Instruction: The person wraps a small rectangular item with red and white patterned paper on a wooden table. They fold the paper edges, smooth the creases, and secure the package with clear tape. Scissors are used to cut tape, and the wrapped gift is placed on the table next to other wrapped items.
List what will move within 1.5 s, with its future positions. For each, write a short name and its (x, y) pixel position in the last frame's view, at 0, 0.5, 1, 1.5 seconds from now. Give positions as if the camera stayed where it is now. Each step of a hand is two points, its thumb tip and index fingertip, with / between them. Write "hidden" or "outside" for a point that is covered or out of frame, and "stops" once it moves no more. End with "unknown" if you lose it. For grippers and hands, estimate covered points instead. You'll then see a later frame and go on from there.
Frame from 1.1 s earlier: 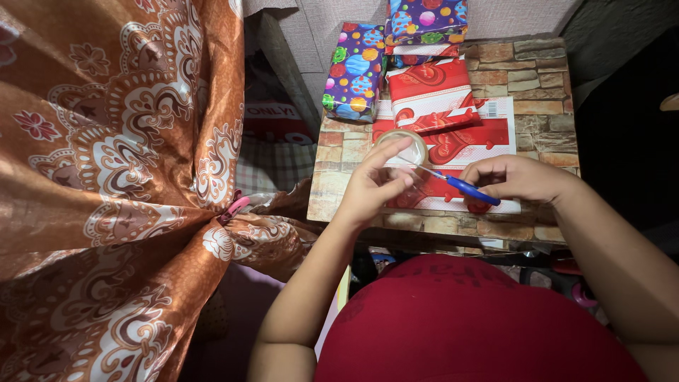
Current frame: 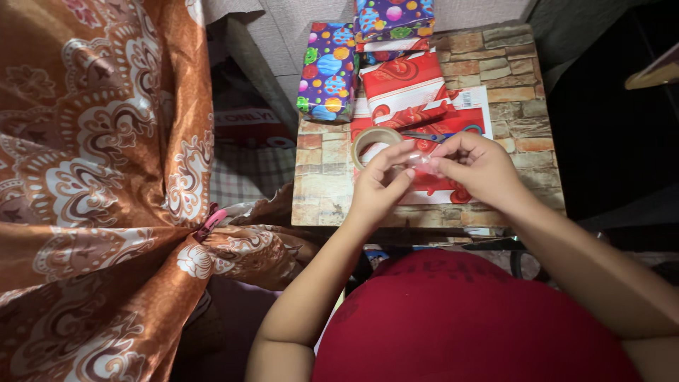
cut piece of clear tape: (420, 162) (432, 172) (440, 163) (473, 160)
left hand: (410, 175)/(409, 147) (426, 174)/(422, 148) (435, 163)/(440, 149) (467, 154)/(473, 128)
right hand: (435, 161)/(434, 155) (444, 174)/(439, 163) (463, 164)/(448, 153) (493, 162)/(495, 156)

